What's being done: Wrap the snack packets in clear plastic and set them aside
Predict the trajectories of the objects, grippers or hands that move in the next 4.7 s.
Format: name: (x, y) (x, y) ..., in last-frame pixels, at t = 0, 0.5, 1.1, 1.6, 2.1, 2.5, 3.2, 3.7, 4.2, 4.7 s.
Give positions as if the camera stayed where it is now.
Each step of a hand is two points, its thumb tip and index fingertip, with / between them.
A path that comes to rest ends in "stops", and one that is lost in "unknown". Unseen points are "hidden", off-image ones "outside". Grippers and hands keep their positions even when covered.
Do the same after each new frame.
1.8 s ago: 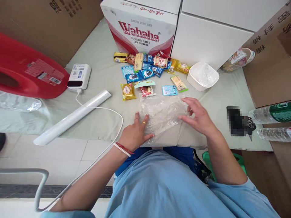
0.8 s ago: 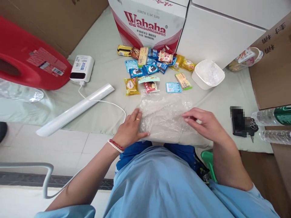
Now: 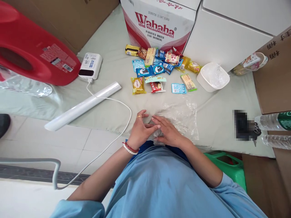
left hand: (159, 124)/(146, 110) (152, 127)/(147, 119) (146, 124)/(141, 122) (147, 125)/(142, 125) (148, 128)/(144, 132) (148, 127)/(141, 134) (150, 129)/(142, 132) (149, 133)/(142, 136) (145, 130)/(141, 136) (152, 139)/(145, 144)
right hand: (154, 139)/(150, 118) (152, 140)/(150, 116) (152, 140)/(148, 122) (151, 139)/(148, 120) (152, 140)/(149, 120) (152, 139)/(149, 120) (153, 139)/(149, 120) (153, 139)/(149, 120) (154, 139)/(148, 124) (151, 142)/(149, 123)

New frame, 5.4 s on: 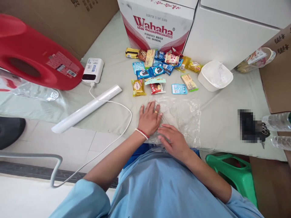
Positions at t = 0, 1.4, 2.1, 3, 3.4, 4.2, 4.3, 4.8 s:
clear plastic sheet: (176, 120) (165, 124) stops
blue cookie packet: (144, 74) (144, 74) (140, 75) (196, 101) (195, 102) (167, 116) (163, 119) (163, 119)
blue cookie packet: (157, 70) (155, 69) (143, 71) (201, 103) (202, 100) (172, 114) (167, 118) (171, 113)
left hand: (161, 113)/(160, 104) (158, 125)/(153, 111) (157, 124)/(154, 111) (155, 122)/(153, 111) (155, 122)/(154, 110) (159, 126)/(154, 110) stops
right hand: (158, 137)/(153, 128) (165, 75)/(159, 71) (147, 79)/(142, 71) (200, 109)/(199, 95) (200, 105)/(198, 94) (172, 121)/(169, 111) (168, 125)/(162, 112) (170, 119)/(168, 108)

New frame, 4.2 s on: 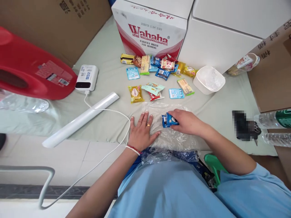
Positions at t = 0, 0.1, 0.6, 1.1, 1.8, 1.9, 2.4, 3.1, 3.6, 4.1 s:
clear plastic sheet: (166, 132) (166, 132) (166, 132) (166, 132) (166, 132) (166, 132) (166, 132) (167, 127) (163, 121) (159, 119)
blue cookie packet: (167, 122) (163, 125) (163, 124) (163, 124) (164, 125) (164, 125) (164, 129) (169, 129) (169, 129) (174, 126)
blue cookie packet: (171, 119) (166, 123) (171, 118) (170, 126) (166, 124) (166, 123) (165, 128) (170, 127) (170, 127) (175, 125)
left hand: (159, 131)/(154, 116) (159, 131)/(153, 116) (159, 132)/(153, 116) (159, 131)/(154, 116) (158, 131)/(153, 116) (158, 131)/(153, 116) (153, 132)/(150, 117) (146, 140)/(150, 141) (138, 126)/(135, 121) (167, 129)/(174, 124)
right hand: (172, 126)/(168, 116) (168, 130)/(162, 117) (170, 124)/(167, 113) (168, 126)/(164, 123) (170, 127)/(164, 119) (170, 128)/(165, 118) (168, 134)/(164, 120) (192, 140)/(185, 140) (186, 115)/(184, 110) (165, 111)/(163, 107)

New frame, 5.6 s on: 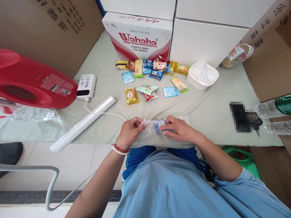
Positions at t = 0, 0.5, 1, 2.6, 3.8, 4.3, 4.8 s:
clear plastic sheet: (158, 127) (169, 122) (162, 121) (230, 86) (237, 52) (235, 56) hidden
blue cookie packet: (160, 127) (163, 122) (159, 122) (230, 87) (237, 52) (235, 56) hidden
blue cookie packet: (160, 127) (163, 122) (159, 122) (230, 87) (237, 52) (235, 56) hidden
left hand: (149, 124)/(145, 125) (167, 127)/(167, 124) (169, 131)/(170, 127) (148, 127)/(151, 122) unknown
right hand: (164, 133)/(159, 130) (176, 121)/(174, 117) (169, 119)/(169, 121) (233, 89)/(235, 88) (235, 58)/(239, 57) (236, 57)/(237, 53) unknown

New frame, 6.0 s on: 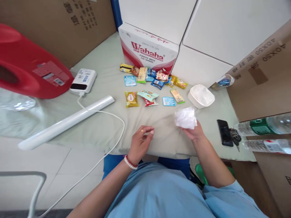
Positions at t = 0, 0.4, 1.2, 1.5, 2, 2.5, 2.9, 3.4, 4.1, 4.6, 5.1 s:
clear plastic sheet: (184, 118) (158, 127) (166, 129) (163, 132) (165, 130) (166, 135) (167, 137) (168, 144) (174, 137) (168, 132) (169, 130)
folded clear plastic sheet: (188, 118) (178, 122) (202, 96) stops
left hand: (154, 132)/(155, 129) (156, 127)/(153, 129) (157, 133)/(156, 133) (161, 135)/(160, 135) (150, 130)/(149, 130) (151, 128)/(148, 129) (152, 131)/(150, 131) (160, 144)/(163, 137) (162, 132)/(160, 126) (136, 120)/(133, 122) (176, 144)/(173, 139)
right hand: (183, 118)/(183, 116) (179, 124)/(179, 124) unknown

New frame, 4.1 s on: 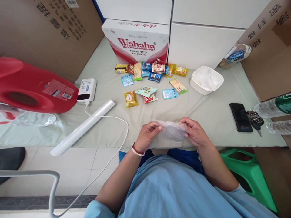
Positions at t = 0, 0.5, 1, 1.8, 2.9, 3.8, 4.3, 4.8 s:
mint green snack packet: (146, 91) (146, 91) (146, 91) (146, 91) (146, 90) (178, 117) (161, 119) (161, 119)
clear plastic sheet: (169, 133) (165, 127) (164, 126) (164, 126) (155, 124) stops
left hand: (162, 127)/(161, 121) (136, 118)/(135, 121) (179, 138)/(176, 132) (131, 107)/(127, 104) (151, 123)/(152, 114) (152, 123)/(150, 112) (146, 122)/(145, 111) (147, 123)/(145, 112)
right hand: (182, 124)/(180, 126) (193, 118)/(193, 119) (191, 114)/(192, 118) (190, 102)/(191, 96) (158, 93)/(150, 86) (182, 114)/(181, 116) (174, 106)/(177, 110) (155, 83)/(155, 78)

